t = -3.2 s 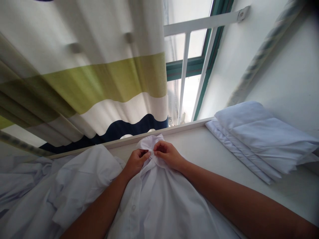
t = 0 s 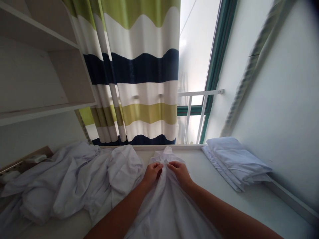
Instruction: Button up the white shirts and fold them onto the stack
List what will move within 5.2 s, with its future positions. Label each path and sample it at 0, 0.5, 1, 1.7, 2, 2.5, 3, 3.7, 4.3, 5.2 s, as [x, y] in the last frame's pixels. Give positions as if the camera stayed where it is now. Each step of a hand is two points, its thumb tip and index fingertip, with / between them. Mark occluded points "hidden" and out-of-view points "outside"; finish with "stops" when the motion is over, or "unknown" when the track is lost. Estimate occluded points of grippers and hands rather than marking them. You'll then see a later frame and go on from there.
white button-up shirt: [167, 211] [167, 216] [168, 221] [168, 221] [168, 223] [169, 225] [169, 226] [168, 224] [178, 231] [178, 230]
left hand: [164, 164]/[162, 169] [165, 169]/[162, 174] [165, 169]/[163, 175] [167, 170]/[164, 175] [166, 170]/[163, 175] [167, 171]/[164, 176] [167, 173]/[166, 178] [167, 172]/[167, 179] [167, 175]/[166, 182] [169, 172]/[167, 179]
right hand: [167, 164]/[166, 166] [168, 170]/[167, 170] [168, 171]/[167, 171] [170, 172]/[167, 170] [171, 173]/[167, 171] [169, 173]/[167, 172] [167, 175]/[167, 174] [168, 174]/[168, 174] [168, 179]/[169, 175] [167, 178]/[167, 174]

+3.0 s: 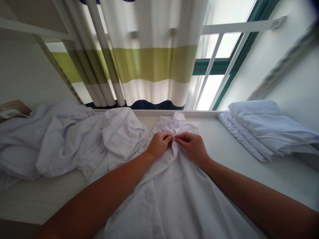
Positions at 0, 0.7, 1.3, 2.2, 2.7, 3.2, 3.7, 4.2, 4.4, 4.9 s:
white button-up shirt: [174, 191] [174, 190] [184, 196] [185, 195] [185, 196] [185, 197] [186, 197] [186, 197] [185, 197] [175, 194]

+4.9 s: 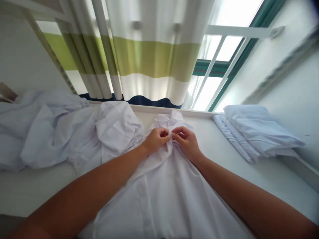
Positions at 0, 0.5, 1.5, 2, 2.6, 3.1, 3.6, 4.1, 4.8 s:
white button-up shirt: [167, 189] [168, 185] [170, 182] stops

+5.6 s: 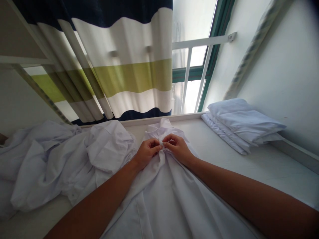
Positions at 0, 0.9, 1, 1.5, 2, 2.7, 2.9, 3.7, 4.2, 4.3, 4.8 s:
white button-up shirt: [166, 197] [166, 197] [166, 198] [167, 200] [167, 196] [168, 201] [173, 203] [181, 228] [164, 223] [164, 215] [163, 205]
left hand: [164, 147]/[162, 147] [162, 145]/[161, 148] [162, 145]/[161, 148] [165, 147]/[160, 149] [158, 139]/[155, 147] [150, 145]/[150, 153] [154, 160]/[148, 165] [150, 169]/[149, 171] [160, 149]/[160, 148] [159, 148]/[161, 147] [156, 150]/[158, 152]
right hand: [163, 143]/[164, 143] [162, 144]/[164, 143] [162, 144]/[164, 143] [161, 145]/[163, 145] [171, 133]/[167, 142] [169, 137]/[169, 140] [189, 159]/[187, 154] [198, 160]/[192, 159] [163, 149]/[160, 143] [163, 148]/[161, 142] [162, 156]/[159, 150]

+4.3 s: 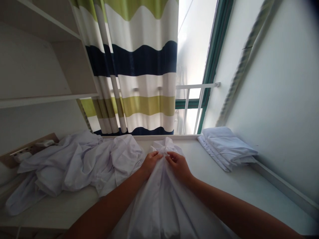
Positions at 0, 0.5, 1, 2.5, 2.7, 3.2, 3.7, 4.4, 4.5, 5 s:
white button-up shirt: [163, 198] [163, 195] [163, 199] [168, 207] [168, 205] stops
left hand: [164, 155]/[164, 155] [161, 157]/[162, 160] [163, 160]/[161, 163] [164, 163]/[165, 168] [165, 164]/[165, 169] [165, 163]/[164, 170] [166, 164]/[163, 171] [166, 168]/[166, 171] stops
right hand: [166, 156]/[165, 153] [165, 162]/[163, 159] [165, 164]/[163, 160] [165, 166]/[164, 166] [165, 166]/[165, 166] [166, 166]/[166, 165] [166, 165]/[167, 163] [166, 167]/[167, 166] [166, 167]/[167, 166] [166, 166]/[167, 163]

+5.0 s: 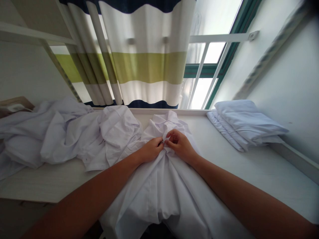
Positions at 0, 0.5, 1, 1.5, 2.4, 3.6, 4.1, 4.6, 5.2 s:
left hand: [166, 143]/[167, 147] [164, 143]/[166, 147] [165, 143]/[169, 146] [166, 143]/[169, 143] [168, 140]/[164, 133] [168, 141]/[164, 133] [168, 145]/[167, 137] [168, 140]/[164, 141] [167, 140]/[164, 145]
right hand: [166, 141]/[167, 138] [166, 143]/[166, 139] [166, 142]/[167, 140] [165, 143]/[168, 142] [168, 140]/[168, 143] [168, 140]/[167, 143] [167, 143]/[168, 145] [168, 140]/[170, 141] [168, 141]/[171, 141]

